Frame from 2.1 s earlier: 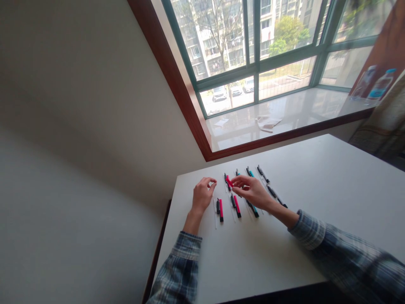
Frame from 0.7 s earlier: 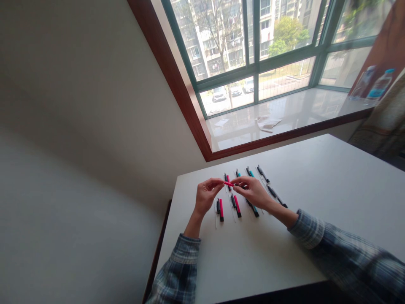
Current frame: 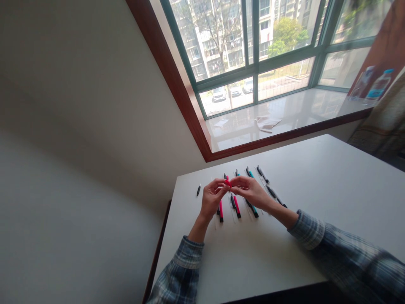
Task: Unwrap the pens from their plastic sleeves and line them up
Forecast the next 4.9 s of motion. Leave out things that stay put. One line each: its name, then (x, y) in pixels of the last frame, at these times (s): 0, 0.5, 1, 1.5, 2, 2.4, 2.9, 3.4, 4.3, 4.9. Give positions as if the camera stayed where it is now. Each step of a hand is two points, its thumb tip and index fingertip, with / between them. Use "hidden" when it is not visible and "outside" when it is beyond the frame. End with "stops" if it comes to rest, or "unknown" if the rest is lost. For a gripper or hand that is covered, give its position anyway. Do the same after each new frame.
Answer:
pink pen barrel: (228, 183) (197, 180) (209, 179) (210, 181) (212, 182) (214, 185) (206, 187) (207, 186) (215, 188) (217, 189)
thin pen refill: hidden (213, 188) (213, 188) (213, 193) (229, 185) (230, 183) (210, 181) (213, 184) (232, 180) (234, 180)
left hand: (231, 186)/(230, 185) (201, 181)/(204, 182) (213, 181)/(214, 178) (214, 181)/(215, 181) (229, 184)/(228, 185) (231, 184)/(231, 187) (212, 189)/(209, 192) (208, 189)/(207, 192) (228, 186)/(228, 183) (230, 187)/(232, 185)
right hand: (230, 189)/(228, 186) (231, 187)/(229, 187) (232, 188)/(229, 189) (232, 187)/(229, 189) (230, 188)/(230, 186) (231, 186)/(230, 185) (232, 190)/(229, 189) (232, 188)/(229, 188) (244, 170)/(245, 165) (242, 173)/(242, 168)

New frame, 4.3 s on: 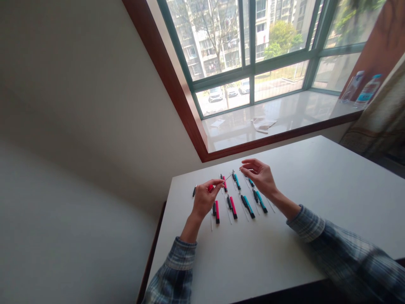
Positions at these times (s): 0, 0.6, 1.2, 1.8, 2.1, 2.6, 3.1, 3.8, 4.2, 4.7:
pink pen barrel: (211, 187) (212, 189) (215, 190) (225, 188) (227, 190) (228, 190) (229, 187) stops
thin pen refill: (228, 178) (230, 178) (231, 182) (235, 175) (235, 176) (231, 180) hidden hidden hidden hidden
left hand: (225, 185)/(224, 182) (226, 186)/(228, 184) (230, 188)/(231, 186) (229, 187)/(233, 195) (232, 189)/(236, 196) (231, 185)/(231, 198) (231, 185)/(232, 197) (231, 185)/(231, 195) (232, 185)/(232, 194) (232, 185)/(236, 190)
right hand: (241, 169)/(241, 164) (238, 172)/(238, 166) (234, 178)/(233, 176) (239, 170)/(238, 166) (238, 172)/(237, 167) (231, 181)/(229, 181) (231, 181)/(230, 182) stops

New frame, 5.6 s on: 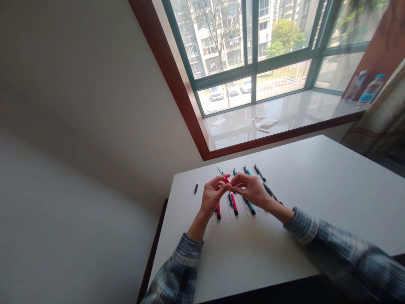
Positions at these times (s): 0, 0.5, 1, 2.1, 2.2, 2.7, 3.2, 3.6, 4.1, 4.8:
black pen grip with silver tip: (196, 188) (195, 184) (200, 173) (200, 174) (200, 174) (206, 176) (216, 181) (216, 180) (211, 176) (210, 176)
thin pen refill: (220, 172) (225, 166) (215, 177) (213, 182) (213, 182) (215, 183) hidden hidden hidden hidden
left hand: (231, 183)/(231, 180) (195, 190)/(197, 187) (200, 175)/(198, 173) (200, 175)/(198, 174) (200, 175)/(198, 174) (206, 178)/(205, 176) (216, 181)/(214, 179) (216, 182)/(214, 179) (211, 178)/(208, 175) (209, 177)/(207, 175)
right hand: (229, 189)/(232, 187) (230, 184)/(231, 180) (227, 192)/(226, 190) (226, 193)/(225, 192) (226, 194)/(225, 192) (226, 193)/(225, 192) (227, 191)/(225, 190) (228, 186)/(225, 191) (227, 189)/(229, 188) (230, 182)/(231, 191)

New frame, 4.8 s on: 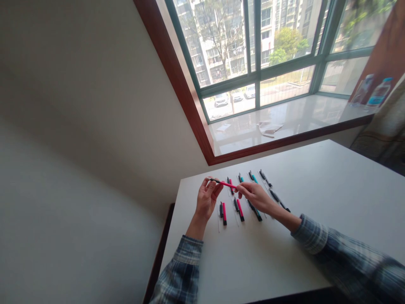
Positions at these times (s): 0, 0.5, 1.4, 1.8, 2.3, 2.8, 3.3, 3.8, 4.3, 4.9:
pink pen barrel: (230, 186) (229, 186) (228, 186) (228, 185) (228, 184) (229, 185) (229, 189) (227, 191) (225, 196) (201, 180)
left hand: (216, 182)/(213, 180) (216, 181)/(213, 180) (215, 181)/(213, 180) (217, 181)/(215, 177) (218, 181)/(216, 178) (218, 181)/(217, 179) (219, 183)/(219, 181) (217, 181)/(219, 181) (223, 183)/(226, 181) (211, 178)/(210, 175)
right hand: (236, 187)/(237, 196) (234, 190)/(235, 192) (234, 192)/(236, 192) (236, 188)/(237, 191) (234, 190)/(236, 190) (235, 189)/(236, 190) (234, 190)/(237, 204) (229, 205)/(223, 190) (228, 219)/(222, 212) (231, 204)/(225, 190)

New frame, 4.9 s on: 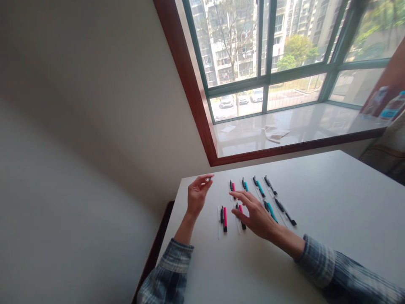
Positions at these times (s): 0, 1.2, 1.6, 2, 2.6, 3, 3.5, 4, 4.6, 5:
pink pen barrel: (204, 182) (219, 182) (220, 183) (219, 186) stops
black pen grip: (231, 185) (231, 185) (231, 185) (231, 185) (231, 185) (231, 185) (231, 185) (231, 187) (230, 182) (218, 164)
small silver pen tip: hidden (231, 178) (231, 178) (230, 179) (230, 179) (230, 179) (234, 165) (238, 162) (237, 161) (226, 158)
left hand: (214, 181)/(214, 177) (218, 191)/(223, 192) (217, 192)/(223, 193) (219, 193)/(224, 192) (216, 192)/(221, 193) (220, 193)/(223, 192) (231, 184)/(231, 179) (233, 186)/(232, 183) (233, 179)/(234, 178) (225, 165)/(222, 161)
right hand: (234, 211)/(228, 195) (220, 276)/(225, 276) (222, 269)/(227, 273) (223, 182)/(219, 187) (230, 178)/(230, 179) (232, 178)/(232, 181) (235, 162)/(235, 165) (240, 159)/(238, 161) (238, 159)/(237, 161) (228, 155)/(226, 155)

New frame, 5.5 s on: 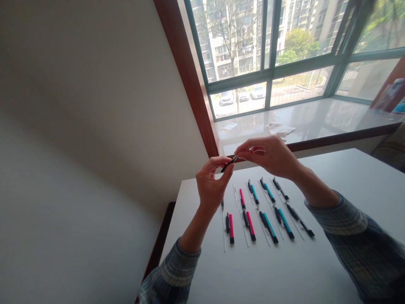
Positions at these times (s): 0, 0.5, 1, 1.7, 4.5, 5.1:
left hand: (236, 166)/(232, 162) (237, 167)/(232, 162) (236, 166)/(232, 162) (237, 166)/(233, 162) (225, 192)/(226, 191) (223, 195)/(224, 194)
right hand: (239, 156)/(234, 154) (237, 158)/(234, 157) (238, 157)/(234, 156) (237, 157)/(234, 156) (266, 238)/(265, 225) (240, 192)/(243, 191)

